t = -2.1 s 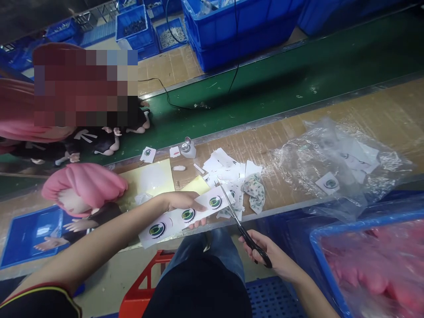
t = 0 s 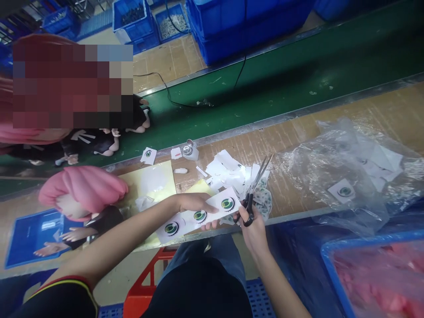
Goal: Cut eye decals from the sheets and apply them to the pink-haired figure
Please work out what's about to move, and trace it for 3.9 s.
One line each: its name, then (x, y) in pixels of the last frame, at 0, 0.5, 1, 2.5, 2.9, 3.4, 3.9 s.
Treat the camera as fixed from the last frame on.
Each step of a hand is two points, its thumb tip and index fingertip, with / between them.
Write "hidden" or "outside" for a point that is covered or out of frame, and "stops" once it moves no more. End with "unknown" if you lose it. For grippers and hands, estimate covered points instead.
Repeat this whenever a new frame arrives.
black-handled scissors: (250, 193) (238, 183) (198, 229) (160, 181) (157, 174) (163, 173) (164, 172)
eye decal strip: (199, 216) (189, 230) (135, 210) (138, 176) (143, 174) (139, 177) (137, 177)
left hand: (222, 214)/(219, 221) (193, 235)/(198, 241) (141, 204)/(145, 208) (140, 178)/(145, 183) (145, 175)/(151, 179) (148, 170)/(154, 173) (146, 167)/(152, 171)
right hand: (239, 205)/(239, 204) (222, 194)/(230, 191) (201, 245)/(203, 243) (158, 188)/(166, 193) (156, 178)/(163, 186) (162, 179)/(165, 182) (163, 175)/(165, 180)

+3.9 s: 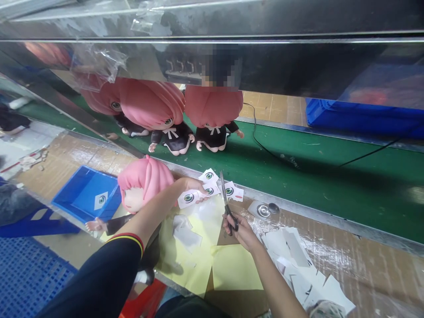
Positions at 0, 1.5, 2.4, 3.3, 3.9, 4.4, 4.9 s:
black-handled scissors: (227, 208) outside outside outside outside outside (338, 316)
eye decal strip: (198, 194) outside outside outside (306, 311) (291, 280) outside
left hand: (212, 191)/(213, 196) outside outside outside outside (311, 298)/(303, 304) outside
right hand: (227, 213)/(224, 217) outside outside outside outside outside outside/(303, 313)

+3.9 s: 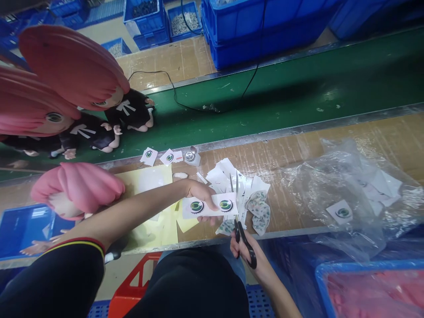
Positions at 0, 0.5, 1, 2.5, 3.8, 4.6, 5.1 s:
black-handled scissors: (238, 223) (238, 209) (222, 196) (153, 196) (157, 176) (164, 178) (166, 173)
eye decal strip: (210, 206) (211, 195) (178, 231) (138, 176) (150, 166) (147, 174) (127, 191)
left hand: (218, 213)/(218, 220) (221, 198)/(222, 205) (186, 237)/(188, 245) (138, 179)/(143, 181) (151, 166)/(158, 168) (154, 168)/(160, 171) (138, 189)/(140, 195)
right hand: (238, 238)/(231, 236) (233, 221)/(232, 221) (201, 214)/(211, 209) (147, 205)/(159, 210) (154, 182)/(160, 189) (159, 184)/(164, 188) (145, 195)/(162, 188)

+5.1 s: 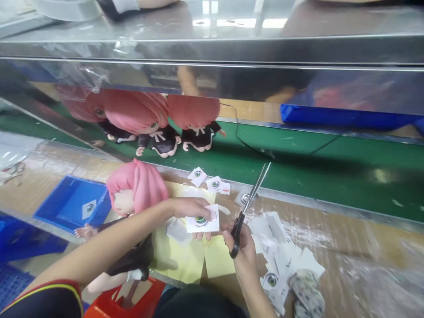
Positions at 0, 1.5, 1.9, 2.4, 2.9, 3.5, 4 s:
black-handled scissors: (242, 216) outside outside outside outside outside (288, 289)
eye decal strip: (203, 219) (301, 298) (301, 296) (299, 293) (295, 286) (291, 279) (276, 253)
left hand: (215, 223)/(214, 229) (311, 316)/(299, 311) (311, 314)/(300, 308) (308, 309)/(301, 305) (303, 300)/(295, 298) (298, 291)/(290, 290) (283, 260)/(279, 261)
right hand: (221, 233)/(228, 226) outside outside outside outside outside (289, 302)/(272, 295)

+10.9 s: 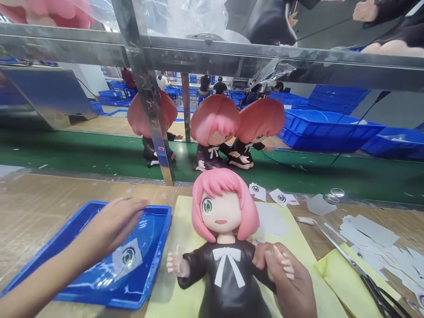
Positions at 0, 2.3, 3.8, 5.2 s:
square green eye decal: (127, 257) (132, 254) (207, 230) (231, 208)
left hand: (139, 218)/(150, 210) (136, 246)/(136, 241) (151, 213)/(153, 207) (230, 220)/(233, 194)

